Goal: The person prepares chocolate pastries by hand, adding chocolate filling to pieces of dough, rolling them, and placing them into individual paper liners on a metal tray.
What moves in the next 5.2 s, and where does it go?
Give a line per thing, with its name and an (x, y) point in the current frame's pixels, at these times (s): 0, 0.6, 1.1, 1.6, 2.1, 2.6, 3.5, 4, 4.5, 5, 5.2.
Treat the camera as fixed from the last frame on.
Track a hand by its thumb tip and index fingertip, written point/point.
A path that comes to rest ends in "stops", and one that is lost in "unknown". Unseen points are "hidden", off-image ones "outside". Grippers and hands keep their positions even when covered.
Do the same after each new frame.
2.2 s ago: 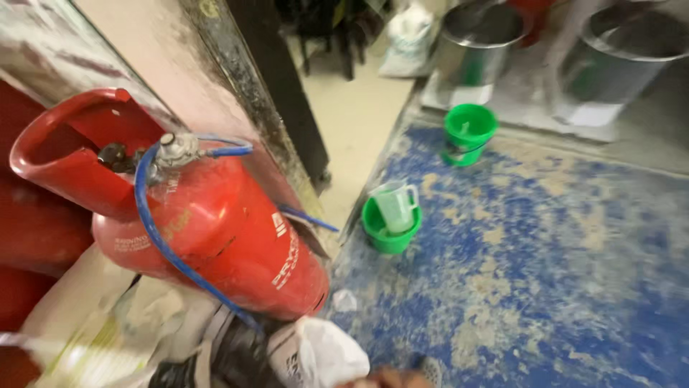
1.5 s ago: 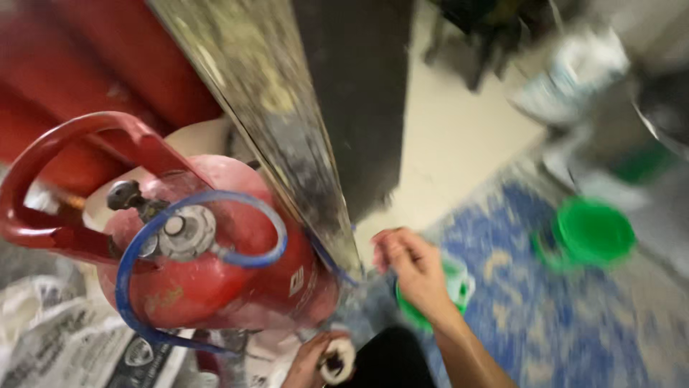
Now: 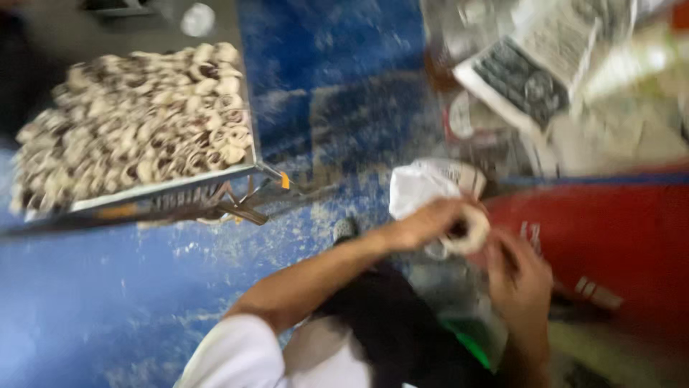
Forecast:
chocolate swirl dough piece: (466, 230) (363, 7) outside outside outside outside outside outside outside (140, 80) (106, 76)
white paper liner: hidden hidden hidden hidden hidden hidden hidden hidden (177, 75) (193, 120) (162, 107)
left hand: (459, 214)/(479, 221) (380, 54)/(388, 82) (344, 39)/(342, 36) (257, 13)/(257, 7) outside outside outside outside (202, 40)/(205, 66) (197, 146)/(191, 136) (183, 157)/(180, 134)
right hand: (492, 252)/(490, 239) (384, 103)/(389, 89) (365, 54)/(358, 39) (296, 22)/(286, 19) outside outside outside outside (186, 27)/(172, 36) (193, 111)/(182, 125) (162, 100)/(158, 118)

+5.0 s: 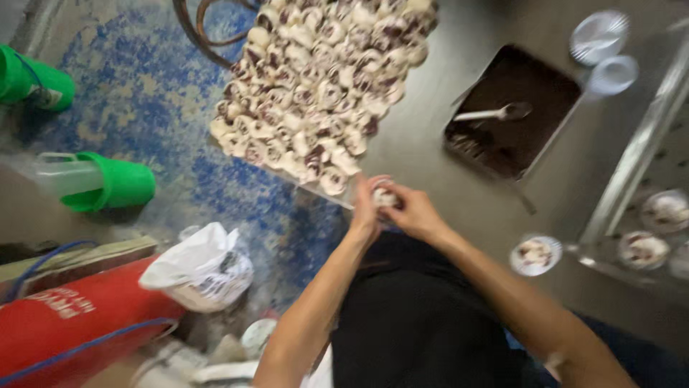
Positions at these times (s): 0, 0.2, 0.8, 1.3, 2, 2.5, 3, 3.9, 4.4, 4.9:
chocolate swirl dough piece: (385, 197) (390, 169) (654, 189) outside outside outside outside (590, 179) (521, 179) (521, 179)
chocolate pastry in paper liner: (535, 254) (535, 254) (535, 254) (535, 254) outside (630, 186) stops
chocolate swirl dough piece: hidden hidden hidden hidden hidden hidden hidden (318, 159) (319, 193) (323, 168)
white paper liner: (377, 197) (383, 185) (641, 190) outside outside outside outside (591, 178) (522, 179) (522, 179)
left hand: (361, 176)/(382, 179) (364, 156)/(388, 171) (441, 190)/(444, 164) (604, 268)/(631, 253) (523, 230)/(529, 239) (509, 218)/(511, 226) (480, 222)/(483, 229) (272, 205)/(279, 206) (285, 144)/(319, 144) (300, 113)/(359, 113)
right hand: (385, 205)/(384, 182) (397, 190)/(393, 169) (601, 204)/(641, 197) (555, 218)/(557, 217) outside (619, 210)/(673, 209) (655, 200)/outside (310, 170)/(314, 159) (323, 178)/(322, 177) (350, 111)/(390, 88)

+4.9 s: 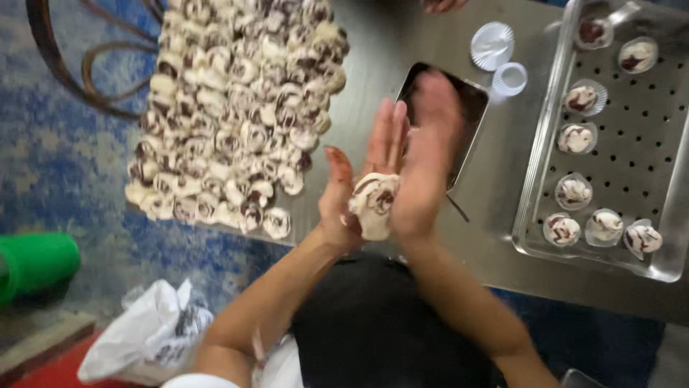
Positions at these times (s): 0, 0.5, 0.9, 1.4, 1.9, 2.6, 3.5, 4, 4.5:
chocolate swirl dough piece: (374, 204) (376, 200) (400, 214) (405, 191) (389, 196) (360, 212) (379, 184) (367, 215) (378, 204)
metal spoon: (455, 207) (455, 207) (455, 207) (455, 207) (455, 207) (420, 169) (424, 156) (419, 166) (404, 184)
left hand: (328, 153)/(389, 129) (338, 128)/(382, 103) (398, 184)/(404, 196) (372, 167)/(406, 182) (385, 183)/(401, 178) (363, 207)/(366, 195) (382, 185)/(380, 178) (369, 204)/(371, 199) (379, 196)/(379, 194)
right hand: (403, 137)/(430, 94) (395, 200)/(404, 170) (414, 191)/(415, 181) (394, 217)/(399, 196) (413, 216)/(415, 180) (430, 187)/(434, 187) (424, 193)/(424, 169) (419, 179)/(411, 172) (421, 212)/(412, 195)

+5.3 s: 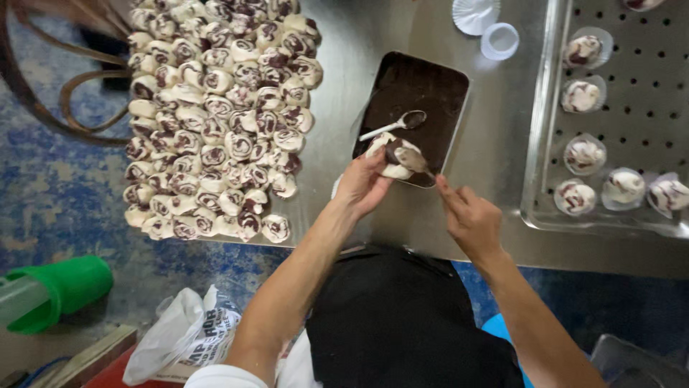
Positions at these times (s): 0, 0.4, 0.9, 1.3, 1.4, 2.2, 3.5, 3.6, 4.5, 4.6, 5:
chocolate swirl dough piece: (395, 156) (341, 132) (327, 160) (359, 177) (360, 173) (353, 166) (400, 187) (403, 196) (390, 191) (392, 191) (405, 198)
metal spoon: (421, 167) (434, 168) (416, 152) (394, 153) (391, 158) (382, 158) hidden hidden hidden hidden hidden
left hand: (380, 149)/(390, 140) (339, 126)/(341, 114) (327, 155)/(330, 142) (360, 172)/(361, 164) (362, 168)/(362, 162) (335, 154)/(349, 148) (394, 187)/(402, 169) (395, 191)/(404, 174) (358, 175)/(382, 161) (364, 178)/(387, 162) (387, 188)/(394, 159)
right hand: (446, 198)/(437, 177) (456, 199)/(454, 184) (435, 172)/(429, 158) (415, 167)/(400, 154) (412, 164)/(400, 157) (403, 179)/(394, 162) (417, 192)/(422, 176) (417, 196)/(423, 168) (400, 195)/(406, 180) (399, 199)/(407, 174) (400, 206)/(409, 189)

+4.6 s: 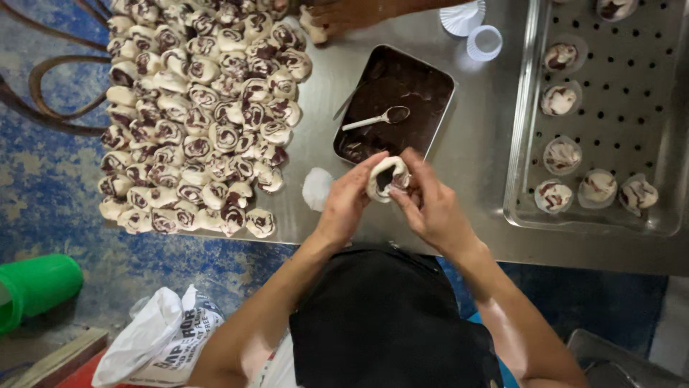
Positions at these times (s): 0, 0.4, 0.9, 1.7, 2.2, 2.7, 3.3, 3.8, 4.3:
chocolate swirl dough piece: (389, 179) (403, 184) (404, 190) (417, 183) (406, 202) (326, 195) (338, 198) (389, 213) (389, 213)
white paper liner: hidden hidden (326, 185) (326, 185) (326, 185) (326, 185) (336, 202) (392, 213) (392, 213)
left hand: (362, 172)/(385, 157) (384, 180)/(391, 153) (380, 190)/(408, 171) (381, 155)/(417, 166) (395, 175)/(414, 182) (314, 196)/(319, 185) (311, 169)/(342, 164) (264, 183)/(292, 180) (195, 226)/(228, 213)
right hand: (396, 191)/(404, 167) (398, 200)/(406, 182) (419, 203)/(418, 186) (419, 187)/(427, 170) (412, 202)/(412, 188) (362, 196)/(356, 172) (364, 204)/(364, 178) (393, 189)/(397, 166) (281, 157)/(281, 154)

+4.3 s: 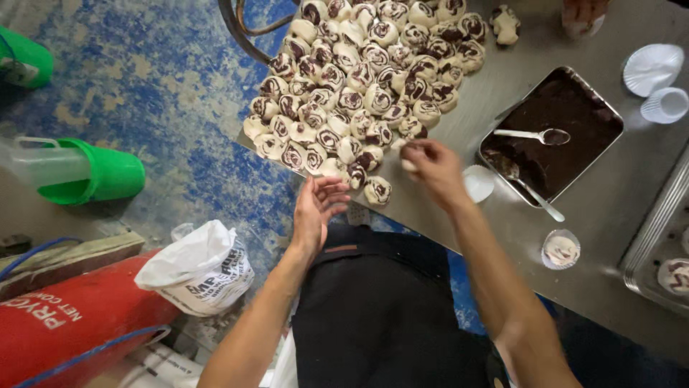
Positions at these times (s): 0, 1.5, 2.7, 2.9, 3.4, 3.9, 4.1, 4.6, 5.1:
chocolate swirl dough piece: (407, 154) (474, 222) (506, 232) (508, 228) (494, 233) (480, 241) (458, 238) (445, 242) (460, 232)
metal spoon: (533, 194) (533, 194) (533, 194) (533, 194) (533, 194) (533, 194) (533, 194) (512, 203) (486, 191)
left hand: (309, 175)/(338, 177) (453, 143)/(537, 133) (496, 193)/(531, 215) (517, 234)/(523, 225) (494, 232)/(503, 228) (470, 236)/(480, 237) (450, 243)/(465, 228) (447, 239)/(455, 231) (464, 231)/(468, 225)
right hand: (412, 152)/(409, 149) (566, 177)/(626, 142) (541, 250)/(553, 233) (523, 243)/(529, 237) (533, 245)/(539, 209) (528, 243)/(525, 209) (523, 231)/(537, 227) (509, 225)/(515, 214) (489, 217)/(488, 202)

